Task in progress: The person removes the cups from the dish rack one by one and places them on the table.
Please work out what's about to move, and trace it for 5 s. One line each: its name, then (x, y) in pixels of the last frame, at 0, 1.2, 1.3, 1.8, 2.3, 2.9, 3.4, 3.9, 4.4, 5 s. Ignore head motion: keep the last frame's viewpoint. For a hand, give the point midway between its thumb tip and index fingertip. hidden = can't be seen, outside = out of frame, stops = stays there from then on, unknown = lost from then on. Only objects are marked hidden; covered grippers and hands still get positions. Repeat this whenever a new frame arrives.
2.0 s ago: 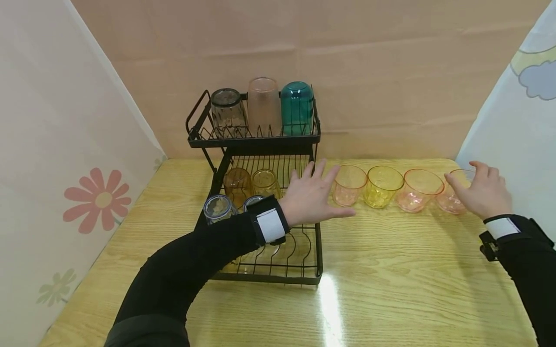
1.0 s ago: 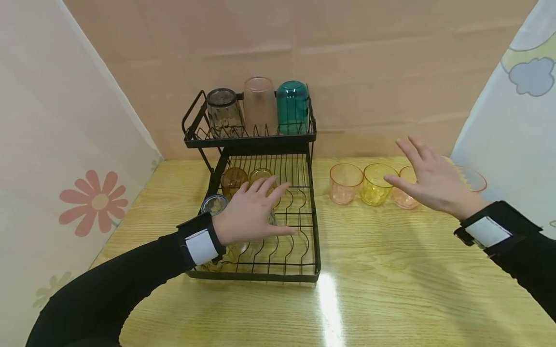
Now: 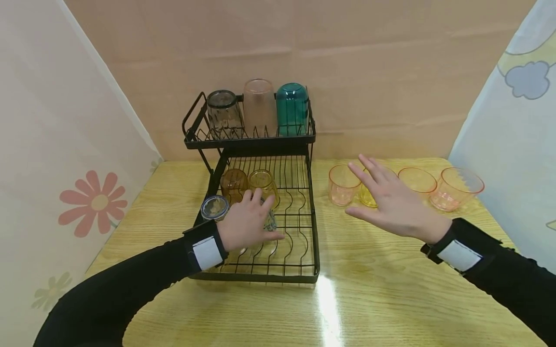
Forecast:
clear blue glass: (268, 219) (279, 205) (281, 202) (267, 191) (259, 193) (262, 191) (292, 192) (332, 191) (353, 206) (350, 218)
left hand: (282, 219) (285, 203) (285, 199) (266, 183) (256, 185) (262, 186) (269, 208) (267, 217) (265, 219) (274, 218)
right hand: (355, 188) (307, 190) (310, 185) (307, 171) (278, 171) (280, 171) (302, 171) (331, 179) (346, 201) (342, 215)

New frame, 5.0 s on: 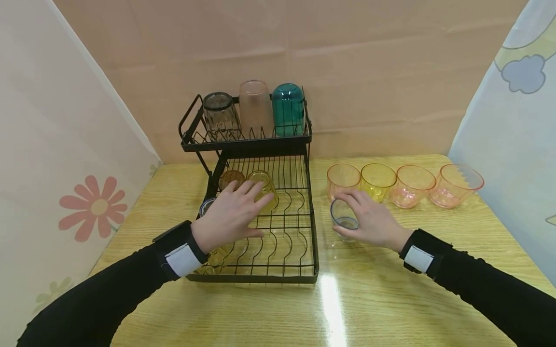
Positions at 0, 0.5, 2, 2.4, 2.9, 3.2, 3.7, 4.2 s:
clear yellow glass: (263, 189) (263, 189) (263, 189) (263, 189) (263, 189) (266, 195) (263, 188) (254, 176)
left hand: (272, 218) (287, 213) (286, 177) (286, 179) (283, 182) (277, 185) (279, 180) (273, 175)
right hand: (340, 214) (341, 214) (347, 213) (324, 214) (307, 207) unknown

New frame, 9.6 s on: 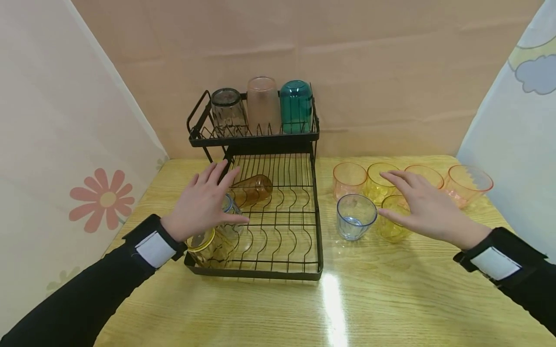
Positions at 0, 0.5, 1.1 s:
left hand: (246, 196) (253, 183) (268, 179)
right hand: (387, 195) (358, 196) (335, 206)

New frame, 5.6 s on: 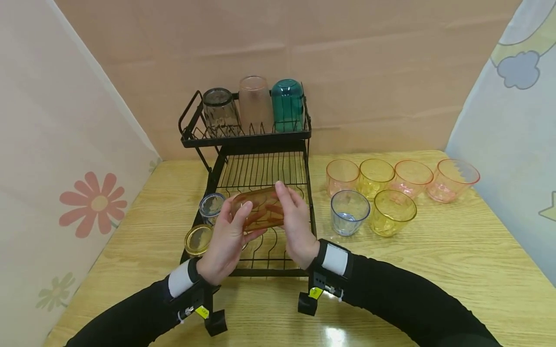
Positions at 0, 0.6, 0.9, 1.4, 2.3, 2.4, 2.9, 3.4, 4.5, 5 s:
tall amber glass: (260, 208) (304, 201) (346, 191) (420, 172) (434, 202) (433, 203) (429, 208) (426, 209) (436, 207) (436, 207)
clear blue glass: (214, 209) (214, 209) (214, 209) (214, 209) (214, 209) (214, 209) (214, 209) (214, 209) (214, 209) (227, 209)
left hand: (251, 199) (267, 224) (259, 236) (240, 230) (204, 213) (201, 212) (207, 200) (219, 188) (237, 189) (237, 201)
right hand: (280, 187) (321, 178) (359, 172) (424, 156) (439, 189) (438, 191) (434, 198) (433, 198) (407, 177) (352, 190)

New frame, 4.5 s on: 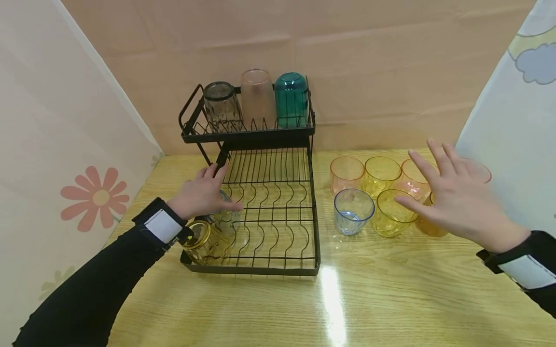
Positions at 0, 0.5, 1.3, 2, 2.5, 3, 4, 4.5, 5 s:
clear blue glass: (224, 212) (226, 209) (228, 205) (216, 193) (208, 192) (225, 185) (267, 200) (289, 206) (354, 196)
left hand: (238, 187) (238, 198) (234, 208) (221, 190) (211, 188) (225, 178) (267, 196) (263, 217) (256, 225)
right hand: (415, 176) (356, 190) (309, 211) (281, 211) (262, 208) (268, 180) (285, 182) (306, 185) (364, 175)

